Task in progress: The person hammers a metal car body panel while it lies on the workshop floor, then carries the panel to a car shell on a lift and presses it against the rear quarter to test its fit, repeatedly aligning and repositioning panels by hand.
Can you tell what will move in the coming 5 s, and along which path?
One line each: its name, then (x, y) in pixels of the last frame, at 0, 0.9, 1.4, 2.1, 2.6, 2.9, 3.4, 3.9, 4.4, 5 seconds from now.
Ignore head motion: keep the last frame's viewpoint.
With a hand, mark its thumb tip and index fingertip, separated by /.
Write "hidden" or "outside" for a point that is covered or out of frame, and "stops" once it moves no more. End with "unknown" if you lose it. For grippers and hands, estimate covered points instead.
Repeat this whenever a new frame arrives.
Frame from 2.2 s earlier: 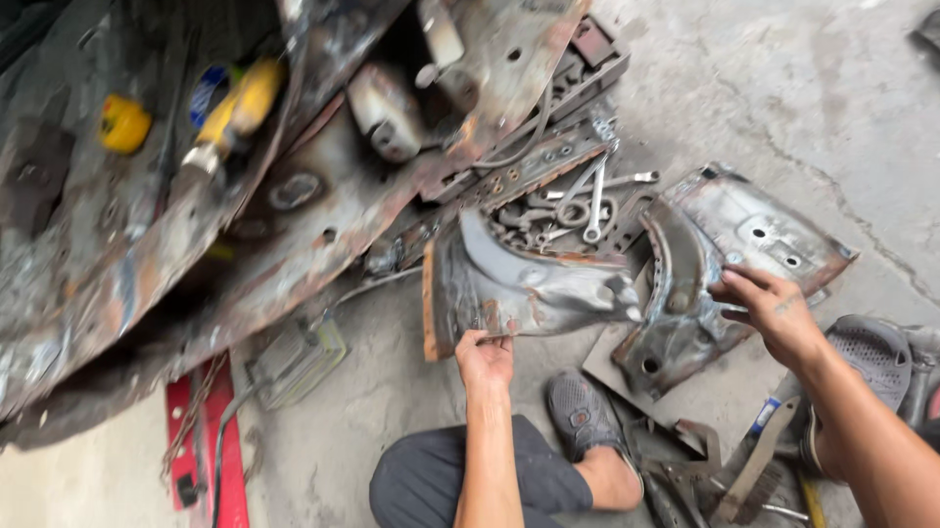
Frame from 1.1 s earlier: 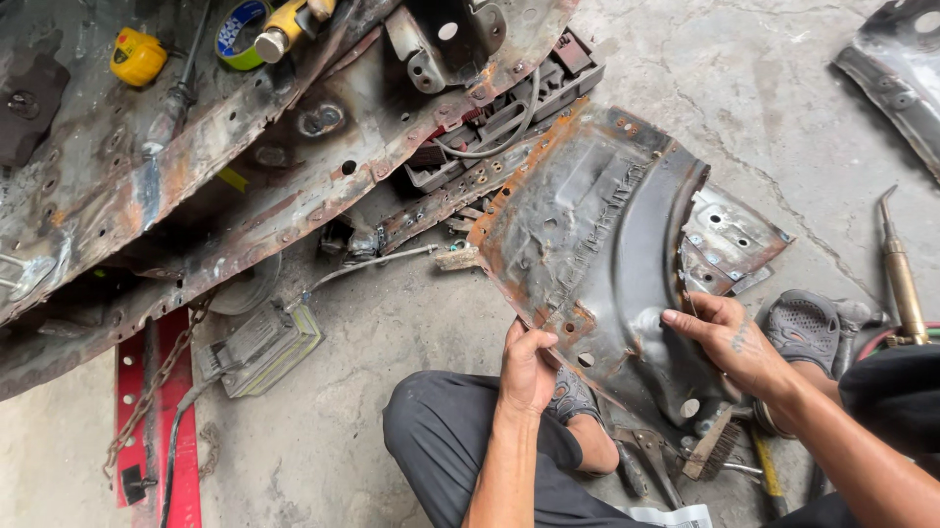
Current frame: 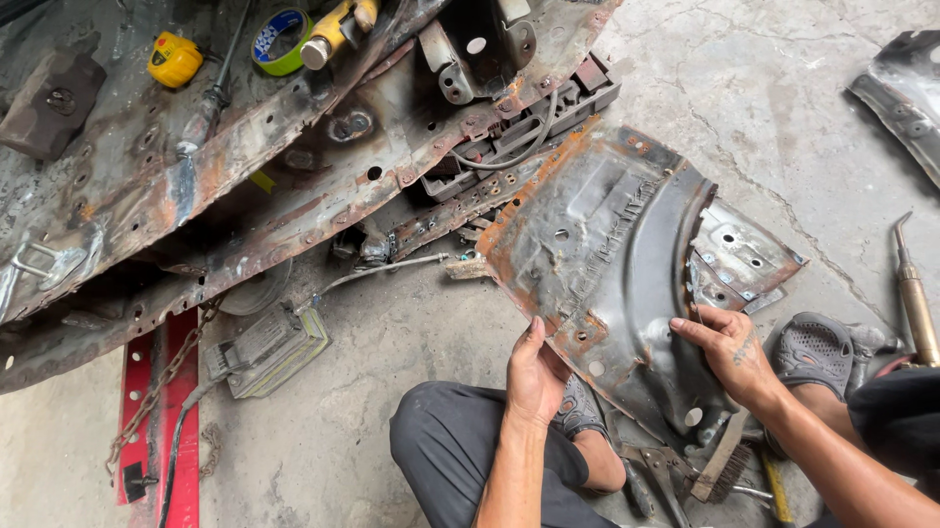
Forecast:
curved grey metal panel with orange rusty flange: (620, 267) (611, 271) (614, 279) (601, 289) (598, 286) (594, 278) (589, 287) (595, 297) (599, 297) (593, 275)
left hand: (536, 319)/(561, 302) (575, 345)/(571, 305) (572, 351)/(569, 306) (545, 350)/(545, 312) (548, 347)/(549, 310) (547, 346)/(546, 303) (540, 348)/(539, 309) (533, 348)/(533, 312) (532, 348)/(538, 315) (555, 349)/(555, 311)
right hand: (676, 322)/(676, 334) (678, 314)/(680, 328) (675, 317)/(689, 333) (685, 320)/(676, 329) (687, 313)/(680, 327) (683, 282)/(688, 309) (694, 278)/(656, 299) (691, 276)/(649, 300) (686, 294)/(650, 297) (685, 314)/(665, 283)

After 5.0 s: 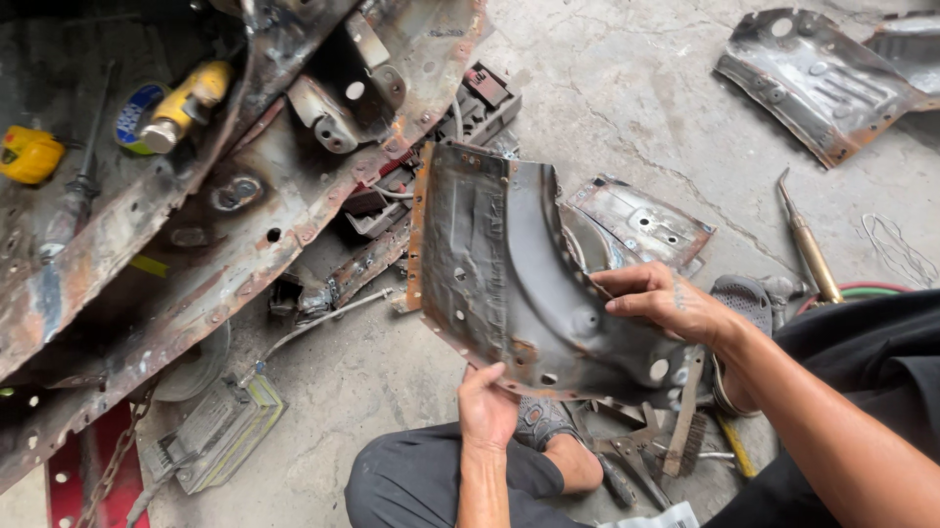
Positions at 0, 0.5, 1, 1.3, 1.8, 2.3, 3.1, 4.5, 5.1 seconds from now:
curved grey metal panel with orange rusty flange: (521, 286) (487, 321) (471, 358) (465, 354) (468, 347) (488, 322) (536, 280) (559, 270) (388, 324)
left hand: (500, 366)/(494, 328) (472, 344)/(497, 323) (458, 350)/(472, 348) (439, 360)/(461, 337) (438, 367)/(462, 339) (439, 367)/(451, 345) (465, 359)/(469, 352) (538, 369)/(512, 326) (365, 340)/(359, 320)
right hand: (610, 307)/(589, 280) (586, 341)/(561, 317) (604, 285)/(584, 289) (616, 275)/(597, 286) (610, 290)/(588, 285) (603, 271)/(580, 257) (565, 299)/(582, 313) (600, 276)/(598, 285) (667, 228)/(652, 215)

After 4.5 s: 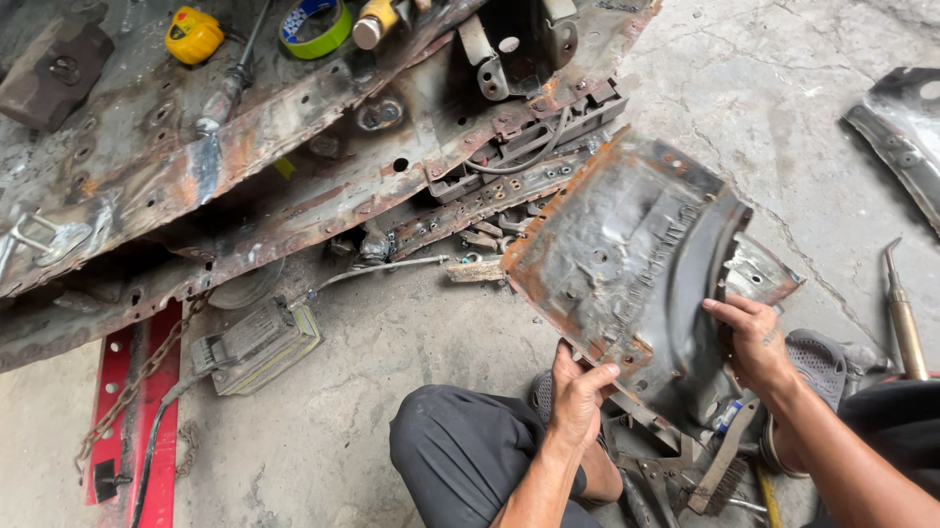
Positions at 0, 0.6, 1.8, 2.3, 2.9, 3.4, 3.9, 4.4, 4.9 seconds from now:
curved grey metal panel with orange rusty flange: (639, 279) (450, 288) (452, 349) stops
curved metal panel with weld marks and holes: (756, 279) (756, 279) (756, 279) (756, 279) (756, 279) (756, 279) (729, 248) (727, 304) (619, 309)
left hand: (613, 368)/(591, 319) (439, 294)/(434, 274) (614, 419)/(623, 434) (546, 363)/(565, 374) (540, 357)/(560, 370) (608, 396)/(620, 412) (614, 413)/(623, 423) (326, 456)/(332, 445) (455, 327)/(454, 320)
right hand: (698, 292)/(692, 301) (791, 260)/(773, 243) (694, 324)/(697, 316) (662, 317)/(661, 323) (652, 316)/(650, 312) (654, 311)/(661, 318) (699, 312)/(724, 299) (771, 290)/(762, 270) (741, 284)/(695, 264)

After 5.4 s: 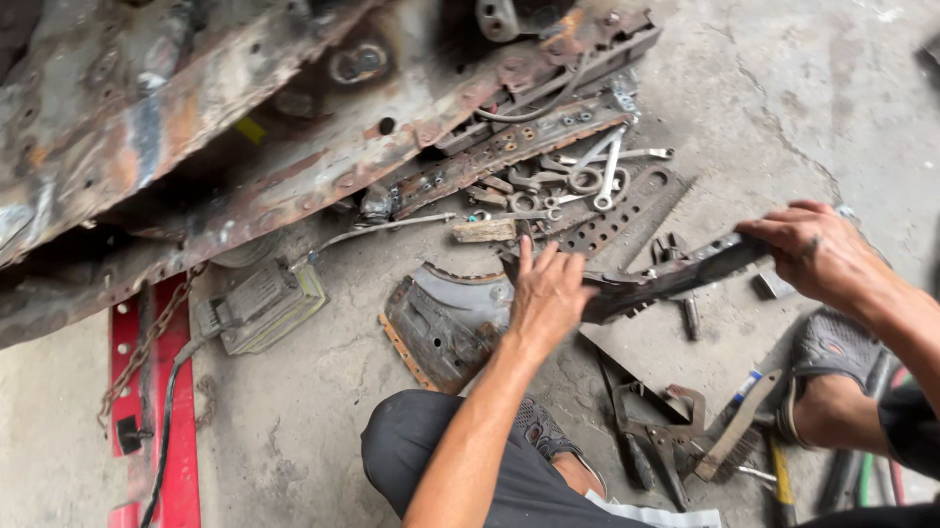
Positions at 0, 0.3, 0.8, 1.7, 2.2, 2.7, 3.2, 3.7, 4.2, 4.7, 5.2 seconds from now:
curved grey metal panel with orange rusty flange: (448, 323) (448, 323) (448, 323) (457, 317) (502, 295) (581, 292) (574, 313) (564, 308) stops
curved metal panel with weld marks and holes: (646, 286) (649, 278) (634, 316) (648, 306) (738, 303) (829, 325) (766, 338) (751, 342) (729, 349) (729, 341) (726, 340)
left hand: (603, 287)/(585, 258) (591, 272)/(590, 273) (595, 258)/(585, 268) (519, 352)/(490, 327) (530, 298)/(527, 285) (676, 266)/(659, 265) (583, 348)/(569, 361) (570, 336)/(574, 330) (572, 331)/(577, 327) stops
right hand: (765, 240)/(721, 219) (766, 198)/(745, 174) (692, 339)/(713, 347) (694, 309)/(690, 304) (836, 322)/(828, 321) outside (864, 354)/(853, 351) (884, 403)/(872, 393) (844, 391)/(828, 378) (840, 386)/(824, 378) (826, 390)/(822, 376)

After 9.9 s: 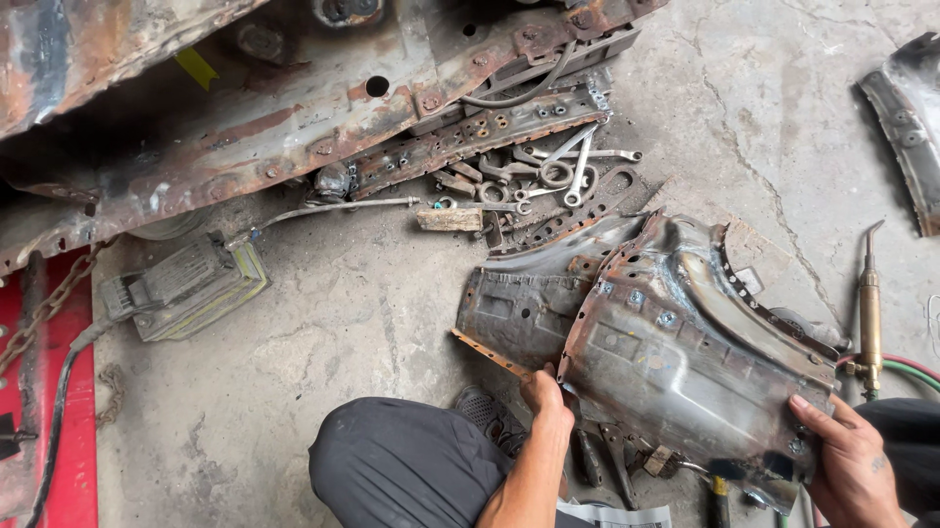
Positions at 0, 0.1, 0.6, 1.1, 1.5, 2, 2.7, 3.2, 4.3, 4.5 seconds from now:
curved grey metal panel with orange rusty flange: (529, 301) (530, 301) (534, 301) (534, 302) (539, 304) (539, 294) (316, 287) (288, 365) hidden hidden
curved metal panel with weld marks and holes: (687, 345) (689, 346) (686, 349) (686, 347) (687, 348) (691, 347) (705, 373) (714, 369) outside outside
left hand: (545, 343)/(539, 335) (547, 342)/(545, 336) (548, 340)/(553, 334) (549, 339)/(554, 333) (546, 335)/(555, 331) (526, 325)/(536, 320) (275, 316)/(283, 305) (328, 326)/(312, 299) outside/(727, 10) outside
right hand: (795, 391)/(786, 376) (798, 391)/(789, 376) (793, 395)/(781, 381) (791, 395)/(779, 379) (792, 394)/(782, 381) (791, 391)/(780, 379) (789, 403)/(791, 391) (816, 425)/(813, 382) unknown

